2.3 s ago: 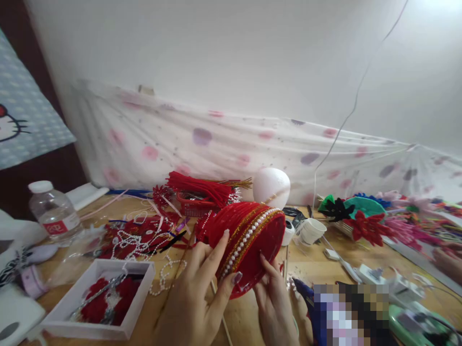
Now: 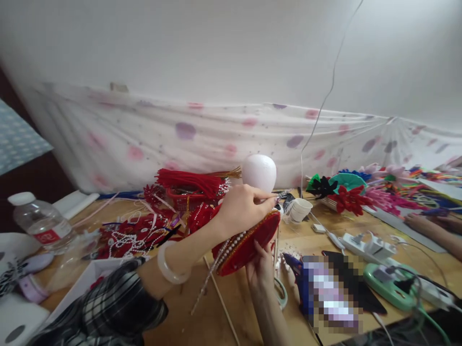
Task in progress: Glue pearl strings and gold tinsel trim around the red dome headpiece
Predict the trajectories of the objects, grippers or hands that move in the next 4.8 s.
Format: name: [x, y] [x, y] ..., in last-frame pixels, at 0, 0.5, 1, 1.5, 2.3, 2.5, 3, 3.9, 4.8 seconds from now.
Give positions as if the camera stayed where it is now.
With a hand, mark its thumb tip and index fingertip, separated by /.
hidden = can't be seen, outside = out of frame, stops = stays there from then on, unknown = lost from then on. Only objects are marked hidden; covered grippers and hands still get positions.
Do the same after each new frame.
red dome headpiece: [245, 240] [244, 238] [247, 240] [233, 231] [232, 251] [228, 251] [228, 264] [231, 263] [232, 260]
silver tinsel stem: [220, 258] [220, 255] [243, 230] [251, 246] [249, 248] [229, 259] [236, 286] [248, 289] [240, 284]
left hand: [274, 199]/[277, 199] [274, 194]/[268, 205] [257, 219]/[280, 211] [235, 248]/[271, 240] [232, 250]/[251, 243] [215, 263]/[224, 253] [222, 293]/[224, 288] [224, 287]/[224, 294] [205, 277]/[222, 286]
right hand: [253, 238]/[259, 227] [251, 240]/[258, 229] [255, 240]/[260, 230] [234, 255]/[236, 247] [255, 248]/[247, 242] [254, 258]/[251, 259] [262, 269]/[261, 277] [280, 272]/[272, 282] [268, 265]/[269, 275]

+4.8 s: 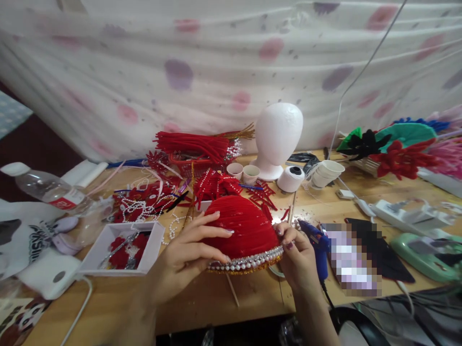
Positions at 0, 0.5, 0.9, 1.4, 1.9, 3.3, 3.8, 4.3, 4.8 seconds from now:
red dome headpiece: [240, 233] [240, 230] [232, 227] [227, 224] [225, 223] [208, 232] [215, 227] [209, 227] [213, 232]
silver tinsel stem: [249, 258] [243, 252] [150, 274] hidden hidden hidden hidden hidden hidden
blue hot glue gun: [317, 244] [317, 244] [317, 244] [317, 244] [317, 244] [320, 247] [338, 248] [321, 315] [304, 309]
left hand: [209, 250]/[227, 261] [212, 244]/[228, 254] [199, 215]/[208, 219] [209, 97]/[196, 86] [242, 267]/[236, 238] [177, 267]/[179, 238] [176, 245]/[181, 227] [232, 266]/[234, 250] [234, 269]/[232, 261]
right hand: [283, 239]/[284, 248] [283, 235]/[279, 241] [261, 234]/[261, 215] [260, 234]/[261, 214] [259, 230]/[256, 211] [320, 256]/[326, 253] [324, 249]/[322, 250] outside/[289, 303] [292, 314]/[286, 304]

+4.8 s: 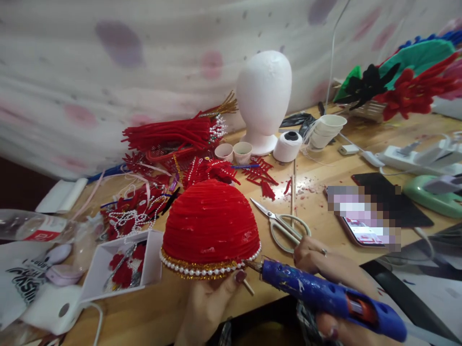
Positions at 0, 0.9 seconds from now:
left hand: [242, 265]/[239, 253] [228, 268]/[215, 246]
right hand: [318, 319]/[306, 292] [326, 326]/[313, 295]

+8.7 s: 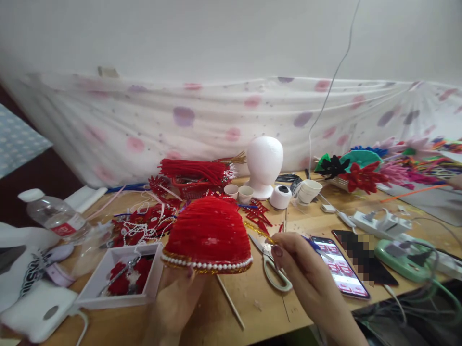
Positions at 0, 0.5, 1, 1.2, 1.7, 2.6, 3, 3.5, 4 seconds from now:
red dome headpiece: [208, 235] [226, 240] [226, 238] [226, 239] [224, 239] [224, 240] [223, 237] stops
gold tinsel stem: [263, 229] [237, 253] [237, 255] [235, 257] [232, 259] [230, 262] [228, 258] [228, 254] [226, 256]
left hand: [191, 264]/[190, 245] [227, 259]/[220, 243] [230, 259]/[232, 248] [231, 259]/[231, 248] [235, 265]/[227, 250] [228, 260]/[221, 242] [221, 257]/[213, 237] [212, 249]/[205, 229] [205, 247]/[201, 234]
right hand: [276, 248]/[266, 250] [284, 259]/[267, 254] [282, 261]/[260, 255] [281, 266]/[257, 260] [271, 269]/[248, 265] [273, 279]/[248, 270] [272, 271]/[247, 265] [273, 263]/[251, 260] [267, 258]/[244, 259]

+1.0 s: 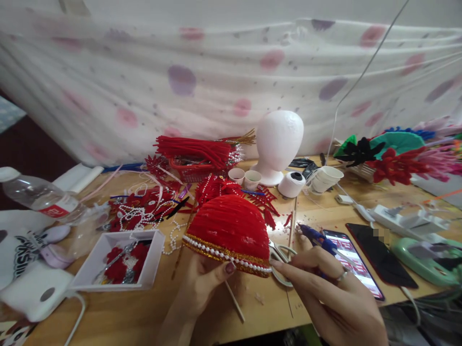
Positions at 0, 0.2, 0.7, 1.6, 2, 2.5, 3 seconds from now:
gold tinsel stem: [242, 258] [239, 260] [236, 262] [233, 263] [231, 259] [232, 254] [228, 258]
left hand: [234, 263]/[236, 245] [234, 264]/[235, 245] [240, 273]/[229, 247] [231, 265]/[223, 238] [222, 260]/[214, 233] [212, 250]/[204, 224] [203, 248]/[199, 229]
right hand: [299, 270]/[272, 264] [296, 275]/[268, 269] [284, 277]/[256, 273] [284, 287]/[255, 276] [284, 279]/[254, 271] [285, 269]/[258, 264] [278, 263]/[251, 262]

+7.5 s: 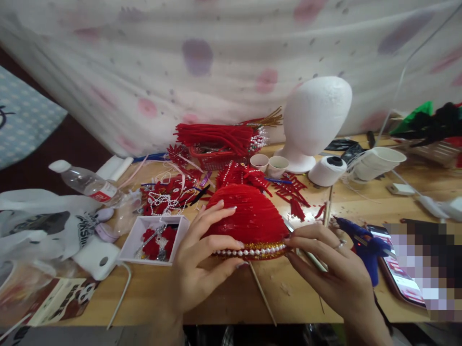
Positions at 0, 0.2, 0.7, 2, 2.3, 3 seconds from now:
gold tinsel stem: [256, 245] [256, 248] [255, 248] [257, 239] [251, 229] [251, 237]
left hand: [238, 255]/[241, 250] [237, 253]/[239, 251] [243, 256]/[231, 251] [234, 266]/[226, 275] outside/[158, 323] [121, 248]/[146, 286]

